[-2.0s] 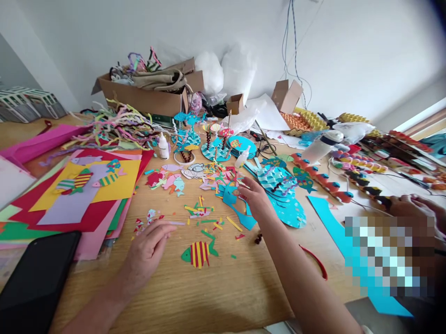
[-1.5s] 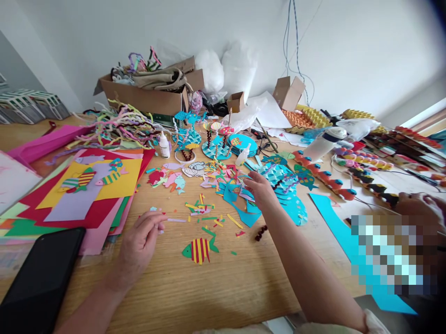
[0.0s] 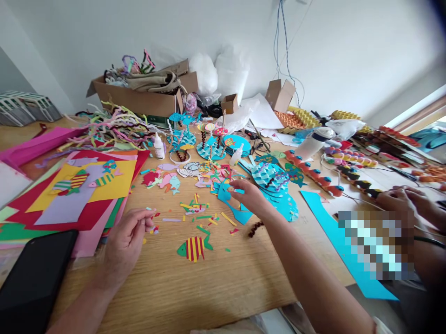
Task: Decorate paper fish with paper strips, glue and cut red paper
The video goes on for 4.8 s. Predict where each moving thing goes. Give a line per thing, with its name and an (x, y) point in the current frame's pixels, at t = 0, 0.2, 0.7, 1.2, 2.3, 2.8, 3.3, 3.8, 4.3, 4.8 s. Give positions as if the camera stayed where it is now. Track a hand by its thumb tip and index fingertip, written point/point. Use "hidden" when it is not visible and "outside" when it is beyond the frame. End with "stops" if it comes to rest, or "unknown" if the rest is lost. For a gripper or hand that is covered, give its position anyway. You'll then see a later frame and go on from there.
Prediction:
left hand: (144, 220)/(153, 214) (142, 219)/(148, 214) (139, 217)/(147, 211) (124, 213)/(130, 207) (149, 207)/(159, 205) (120, 217)/(128, 215) (129, 231)/(132, 236) (129, 233)/(129, 239) (130, 233)/(129, 239) (161, 234)/(158, 239)
right hand: (232, 192)/(228, 184) (233, 199)/(227, 195) (220, 220)/(214, 223) (193, 216)/(187, 221) (227, 214)/(222, 215) (223, 225)/(218, 227) (229, 228)/(222, 230) (230, 232)/(225, 237) (234, 235)/(227, 238) (193, 249)/(188, 250)

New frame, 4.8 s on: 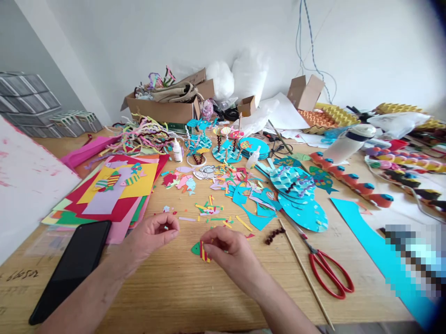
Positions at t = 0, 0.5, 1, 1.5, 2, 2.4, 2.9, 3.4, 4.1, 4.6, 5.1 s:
tiny yellow paper piece: (177, 231) (194, 236) (195, 237) (196, 237) (196, 238) (197, 239) (197, 242) (198, 240) stops
left hand: (177, 230)/(174, 234) (193, 236)/(189, 239) (195, 239)/(191, 241) (197, 240)/(192, 242) (197, 241)/(191, 243) (200, 243)/(193, 244) (200, 244)/(194, 246) (198, 244)/(193, 243) (202, 242)/(195, 239) (200, 241)/(199, 244) (198, 239)/(195, 241)
right hand: (205, 248)/(201, 248) (196, 237)/(195, 242) (197, 240)/(198, 246) (198, 240)/(198, 245) (199, 240)/(199, 247) (201, 242)/(200, 247) (198, 241)/(200, 248) (200, 239)/(200, 244) (200, 243)/(200, 247) (204, 239)/(203, 245) (205, 238)/(203, 244)

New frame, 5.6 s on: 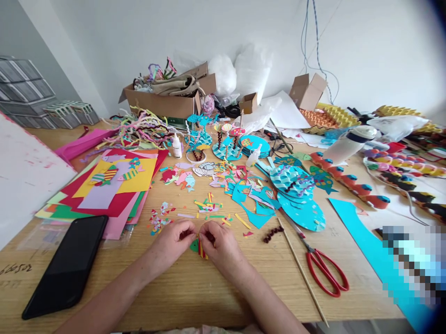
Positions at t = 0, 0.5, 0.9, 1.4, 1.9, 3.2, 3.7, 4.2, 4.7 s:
red-handled scissors: (318, 260) (318, 260) (318, 260) (318, 260) (317, 261) (252, 275) (247, 269) (249, 270) (256, 270)
tiny yellow paper piece: (197, 234) (194, 238) (196, 239) (208, 237) (215, 235) (232, 235) stops
left hand: (194, 236)/(195, 241) (191, 239)/(191, 245) (193, 240)/(193, 246) (209, 238)/(205, 246) (219, 236)/(212, 242) (234, 235)/(234, 242) (239, 235)/(236, 241) stops
right hand: (203, 236)/(201, 241) (234, 235)/(231, 242) (237, 241)/(233, 247) (239, 250)/(235, 254) (333, 278)/(327, 274) (250, 271)/(256, 281) (246, 269)/(252, 277) (246, 268)/(253, 279) (250, 269)/(260, 280)

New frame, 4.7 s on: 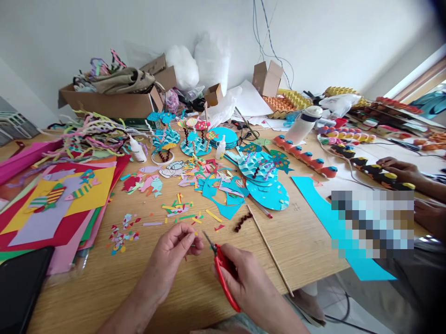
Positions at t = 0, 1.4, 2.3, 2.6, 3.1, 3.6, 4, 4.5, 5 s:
red-handled scissors: (222, 264) (227, 236) (218, 234) (215, 233) (210, 237) (215, 263) (214, 259) (215, 258) (225, 256)
tiny yellow paper piece: (195, 234) (209, 243) (201, 242) (195, 240) (190, 239) (198, 231) (199, 231) (200, 232) (197, 230)
left hand: (199, 233)/(199, 239) (208, 246)/(206, 252) (201, 243)/(199, 249) (195, 239)/(193, 251) (192, 241)/(189, 247) (199, 229)/(199, 235) stops
right hand: (215, 265)/(225, 274) (206, 245)/(218, 239) (204, 246)/(210, 238) (204, 245)/(208, 237) (198, 239)/(205, 239) (210, 259)/(215, 267) (210, 255)/(215, 264) (213, 255)/(216, 264) (220, 250)/(224, 262)

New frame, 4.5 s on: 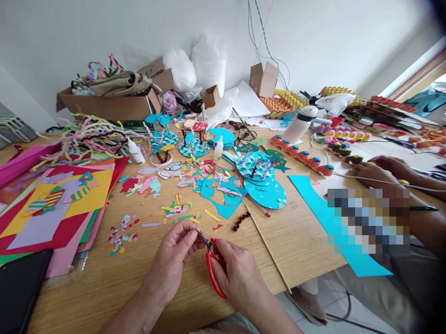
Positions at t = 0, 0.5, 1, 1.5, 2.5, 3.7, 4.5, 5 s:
red-handled scissors: (213, 257) (223, 255) (290, 244) (282, 242) hidden (270, 243) stops
glue bottle with yellow-green label: (218, 149) (218, 149) (218, 149) (218, 149) (215, 146) (182, 230) (183, 237) (184, 242)
tiny yellow paper piece: (198, 231) (194, 229) (157, 232) (153, 242) hidden hidden hidden hidden
left hand: (200, 231)/(199, 232) (197, 229)/(197, 232) (160, 233)/(157, 238) (159, 242)/(155, 247) (148, 263)/(153, 270) (163, 272)/(176, 274) stops
right hand: (211, 254)/(215, 263) (219, 249)/(222, 261) (286, 242)/(292, 253) (279, 236)/(284, 245) (209, 149)/(215, 147) (178, 238)/(189, 222) (182, 243)/(188, 227) (187, 243)/(184, 234)

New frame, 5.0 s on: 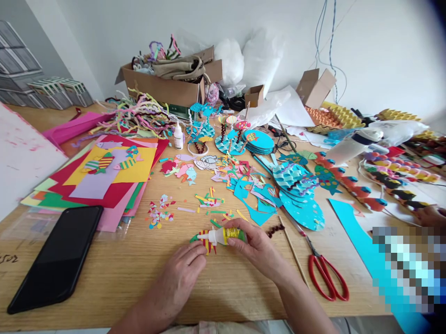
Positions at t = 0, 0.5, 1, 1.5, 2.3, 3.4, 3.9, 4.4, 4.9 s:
right hand: (227, 239)/(223, 229) (229, 242)/(223, 232) (236, 247)/(219, 232) (225, 243)/(218, 232) (228, 242)/(221, 225) (226, 245)/(219, 234) (228, 242)/(218, 234) (230, 238)/(221, 228) (227, 244)/(224, 232)

